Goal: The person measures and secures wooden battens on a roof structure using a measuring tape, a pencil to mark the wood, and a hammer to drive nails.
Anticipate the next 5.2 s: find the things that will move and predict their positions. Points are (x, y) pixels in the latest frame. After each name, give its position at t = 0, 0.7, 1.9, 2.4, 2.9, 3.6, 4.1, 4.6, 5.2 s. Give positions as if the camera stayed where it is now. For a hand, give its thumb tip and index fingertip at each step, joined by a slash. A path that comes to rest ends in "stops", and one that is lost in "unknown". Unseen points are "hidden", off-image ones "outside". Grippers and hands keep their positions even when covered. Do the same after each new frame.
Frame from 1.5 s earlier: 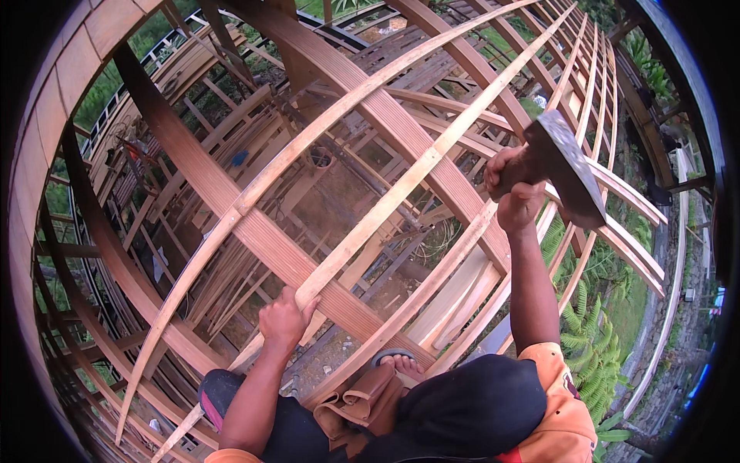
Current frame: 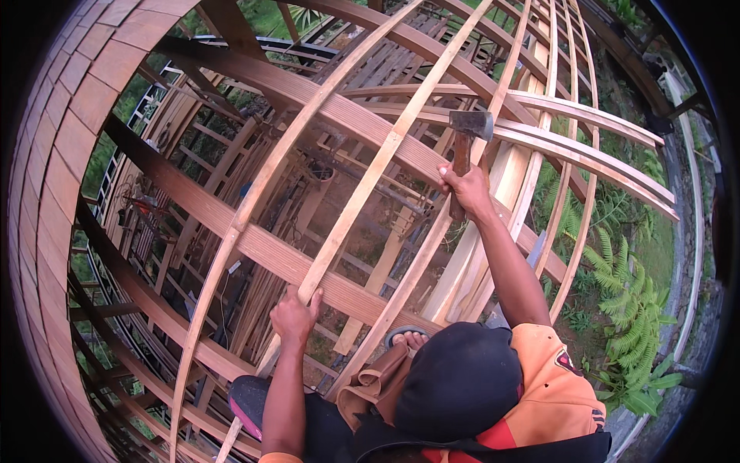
hatchet-style hammer with wooden handle: (464, 148) (483, 250) (454, 269) (487, 262) (483, 264) (463, 259) (464, 255) (461, 249) hidden
long pale wooden batten: (353, 208) (354, 191) (346, 215) stops
left hand: (318, 293)/(294, 293) (314, 295)/(290, 292) (338, 308)/(325, 292) (373, 357)/(364, 349) (369, 351)/(354, 348) (367, 336)/(359, 335) (356, 337)/(352, 337) (372, 331)/(361, 333) (381, 406)/(378, 380)
right hand: (439, 170)/(441, 169) (479, 273)/(487, 271) (449, 279)/(455, 264) (477, 272)/(478, 272) (472, 272)/(474, 270) (447, 255)/(452, 255) (448, 265)/(474, 253) (443, 274)/(452, 246) (386, 245)/(371, 232)

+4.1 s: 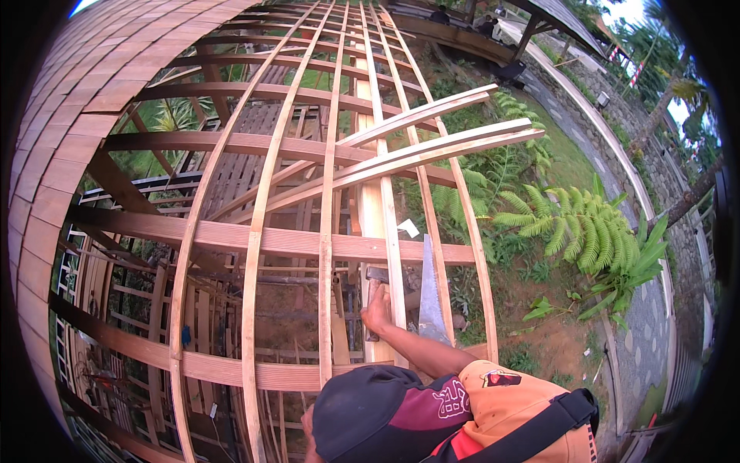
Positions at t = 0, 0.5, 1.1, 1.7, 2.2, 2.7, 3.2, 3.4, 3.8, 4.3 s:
left hand: (327, 406)/(325, 408) (328, 393)/(325, 400) (310, 430)/(302, 413) (441, 448)/(420, 413) outside outside outside outside outside outside
right hand: (366, 307)/(382, 285) (363, 316)/(356, 290) (290, 317)/(274, 312) (176, 385)/(161, 381) outside (259, 445)/(251, 444) outside outside outside outside

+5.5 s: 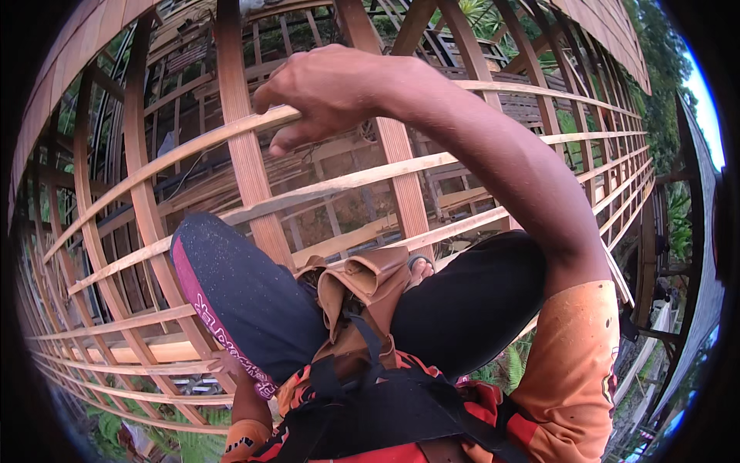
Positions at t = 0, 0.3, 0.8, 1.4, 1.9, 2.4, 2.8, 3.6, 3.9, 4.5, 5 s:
tape measure with yellow blade: hidden hidden hidden hidden (400, 238) (387, 248) (403, 225) (434, 237) (471, 265) (449, 254) (454, 249)
left hand: (211, 352)/(201, 361) (182, 352)/(180, 355) (349, 318)/(352, 308) (350, 311)/(361, 289) (404, 234)/(405, 221) (368, 214)/(367, 210) (380, 243)/(379, 237) (429, 208)/(418, 211) (373, 98)/(373, 108) (360, 194)/(339, 187) (358, 195)/(338, 189)
right hand: (278, 156)/(269, 113) (359, 259)/(338, 239) (436, 122)/(433, 105) (426, 237)/(414, 226) (404, 214)/(378, 232) (409, 205)/(386, 232) (422, 202)/(397, 209) (439, 239)/(429, 225) (457, 270)/(448, 264) (450, 243)/(446, 239) (450, 245)/(455, 239)

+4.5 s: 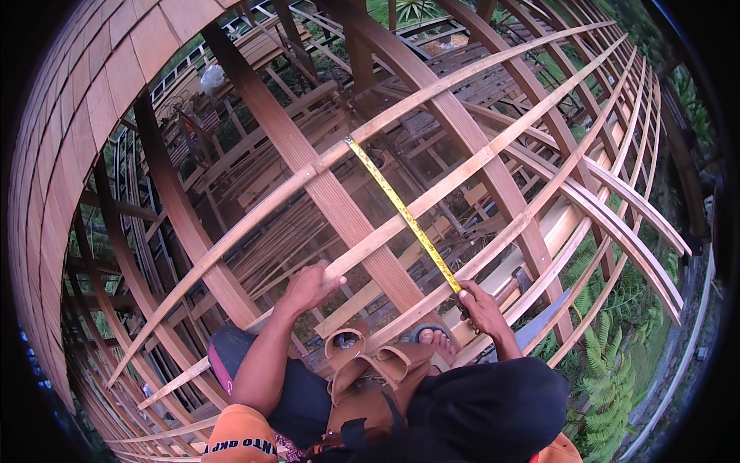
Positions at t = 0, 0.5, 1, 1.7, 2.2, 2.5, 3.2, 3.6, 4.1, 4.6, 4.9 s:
tape measure with yellow blade: (465, 303) (467, 298) (465, 299) (420, 328) (427, 336) stops
long pale wooden batten: (425, 201) (424, 203) (424, 204) (412, 211) (412, 211) (412, 211) (412, 211) (412, 211) (412, 211) (416, 209) (420, 206)
left hand: (345, 282)/(325, 277) (343, 283)/(325, 279) (347, 287)/(326, 278) (383, 283)/(401, 286) (395, 272)/(411, 286) (394, 274)/(407, 297) (393, 276)/(408, 297) (392, 275)/(408, 297) (393, 275)/(407, 293) (341, 273)/(359, 271) (339, 271)/(355, 267)
right hand: (461, 293)/(459, 286) (461, 296)/(467, 285) (458, 298)/(466, 284) (417, 328)/(413, 318) (423, 339)/(428, 318) (418, 339)/(427, 318) stops

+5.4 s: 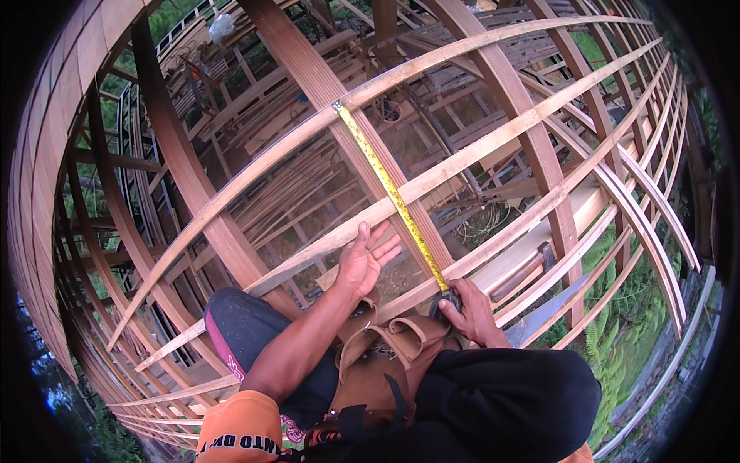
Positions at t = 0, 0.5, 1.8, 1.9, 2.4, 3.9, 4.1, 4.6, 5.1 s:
tape measure with yellow blade: (446, 303) (422, 299) (295, 208) (296, 206) (296, 204) (309, 338) (314, 338) (316, 336) (234, 321)
red pencil: hidden hidden (413, 168) (424, 172) (419, 165) (393, 224) stops
long pale wooden batten: (462, 160) (464, 153) (464, 153) (464, 153) (464, 153) (430, 182) stops
left hand: (361, 224)/(377, 218) (411, 256)/(435, 257) (250, 172)/(285, 174) (250, 171)/(284, 173) (251, 168)/(286, 171) (289, 315)/(301, 320) (293, 313)/(305, 316) (296, 311)/(308, 316) (212, 314)/(224, 311)
right hand: (443, 303)/(451, 284) (421, 311)/(426, 275) (412, 169)/(407, 154) (417, 166)/(405, 150) (416, 160)/(415, 171) (389, 235)/(393, 224) (389, 233)/(392, 222) (387, 230)/(383, 207) (381, 238)/(393, 228)

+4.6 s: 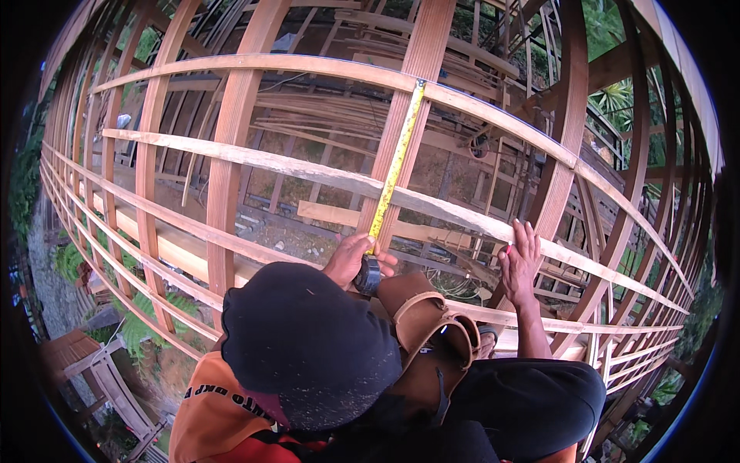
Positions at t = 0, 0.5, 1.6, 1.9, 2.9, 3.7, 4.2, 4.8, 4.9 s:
tape measure with yellow blade: (368, 274) (312, 191) (319, 199) (285, 217) (237, 226) (236, 224) (234, 223) (240, 191) (240, 192)
red pencil: (506, 250) (509, 253) (431, 182) (410, 194) (418, 188) stops
long pale wooden batten: (567, 256) (568, 255) (544, 224) (515, 237) (492, 238) (499, 242) (503, 244) stops
left hand: (371, 237)/(378, 251) (296, 160)/(310, 170) (305, 169)/(317, 173) (275, 178)/(289, 192) (234, 188)/(243, 204) (233, 184)/(242, 200) (228, 185)/(238, 198) (215, 169)/(230, 161) (214, 171)/(225, 158)
right hand: (503, 252)/(510, 234) (502, 254)/(504, 253) (420, 190)/(419, 182) (387, 206)/(405, 187) (395, 203)/(416, 186) stops

